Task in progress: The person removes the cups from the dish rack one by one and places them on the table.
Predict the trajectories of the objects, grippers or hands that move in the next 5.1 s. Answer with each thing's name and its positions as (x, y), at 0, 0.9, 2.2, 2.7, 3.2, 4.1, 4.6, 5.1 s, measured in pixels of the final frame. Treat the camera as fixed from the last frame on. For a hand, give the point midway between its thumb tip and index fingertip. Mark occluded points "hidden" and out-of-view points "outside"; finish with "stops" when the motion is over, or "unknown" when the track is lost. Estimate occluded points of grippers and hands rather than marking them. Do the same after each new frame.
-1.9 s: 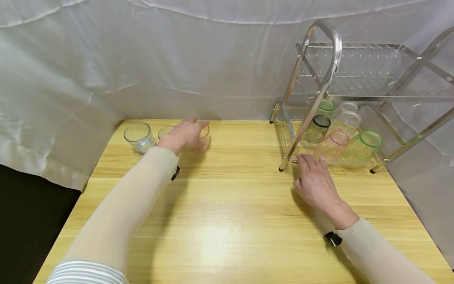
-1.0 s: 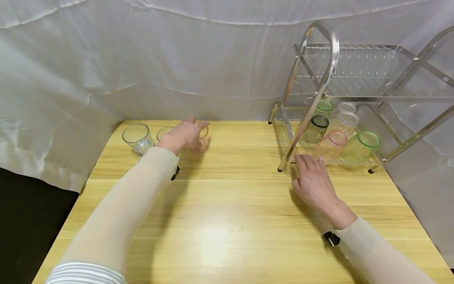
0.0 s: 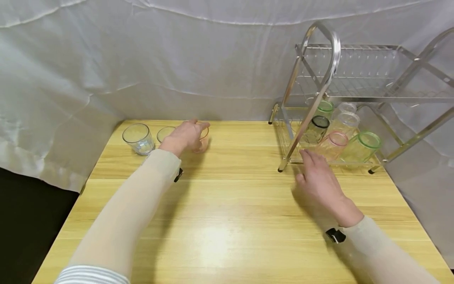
small pink glass cup: (332, 147) (332, 146) (332, 145) (333, 142) (331, 147) (297, 172) (268, 171) (247, 168)
left hand: (206, 133) (204, 134) (205, 133) (207, 133) (219, 129) (232, 148) (234, 156) (242, 162)
right hand: (303, 161) (334, 132) (333, 137) (334, 135) (329, 148) (296, 170) (269, 168) (254, 164)

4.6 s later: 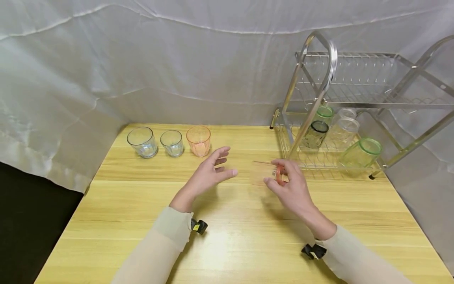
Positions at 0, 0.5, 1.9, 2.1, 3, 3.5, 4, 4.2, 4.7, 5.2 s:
small pink glass cup: (268, 174) (247, 170) (245, 171) (242, 170) (235, 165) (229, 149) (229, 142) stops
left hand: (236, 159) (243, 165) (244, 168) (239, 167) (233, 161) (233, 144) (235, 137) stops
right hand: (269, 171) (255, 167) (258, 166) (268, 167) (299, 168) (300, 170) stops

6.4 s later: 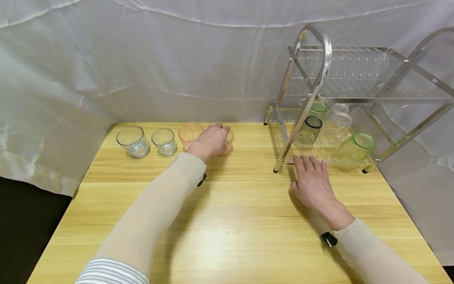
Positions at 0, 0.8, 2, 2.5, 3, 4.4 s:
dark gray glass cup: (309, 130) (309, 130) (308, 129) (308, 129) (309, 129) (312, 152)
left hand: (229, 137) (231, 137) (232, 139) (232, 138) (232, 137) (225, 152)
right hand: (297, 168) (307, 143) (307, 117) (306, 118) (310, 119) (317, 150)

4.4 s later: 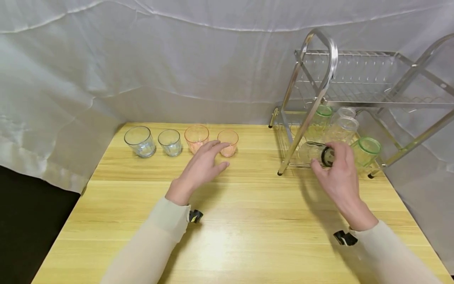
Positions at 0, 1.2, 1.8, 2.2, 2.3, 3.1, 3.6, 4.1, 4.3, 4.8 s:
dark gray glass cup: (317, 155) (262, 169) (242, 170) (237, 173) (237, 173) (234, 173) (215, 173) (181, 170) (164, 169) (137, 167)
left hand: (230, 153) (224, 163) (233, 167) (234, 170) (234, 171) (230, 172) (214, 170) (182, 165) (167, 162) (143, 160)
right hand: (322, 153) (265, 168) (248, 167) (244, 168) (244, 168) (246, 168) (272, 169) (301, 163) (302, 165) (301, 169)

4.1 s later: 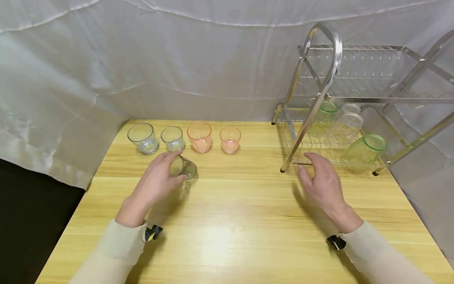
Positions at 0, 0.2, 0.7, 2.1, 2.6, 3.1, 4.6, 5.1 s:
dark gray glass cup: (183, 167) (167, 166) (140, 164) (133, 165) stops
left hand: (184, 162) (169, 159) (146, 157) (134, 158) stops
right hand: (304, 161) (305, 162) (304, 167) (303, 168) (303, 168) (303, 168) (359, 134) (366, 139)

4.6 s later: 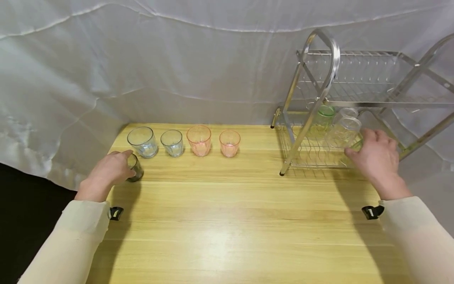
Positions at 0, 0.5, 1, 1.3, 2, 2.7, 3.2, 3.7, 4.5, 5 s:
large green glass cup: (360, 154) (360, 153) (360, 153) (361, 154) (353, 149) (341, 147) (337, 157) (319, 172) (280, 172) (259, 168)
left hand: (133, 161) (134, 161) (134, 161) (135, 161) (133, 159) (156, 153) (185, 153) (203, 160) (222, 162) (231, 163)
right hand: (357, 137) (364, 142) (362, 141) (363, 141) (357, 138) (349, 144) (343, 156) (324, 171) (284, 168) (266, 163)

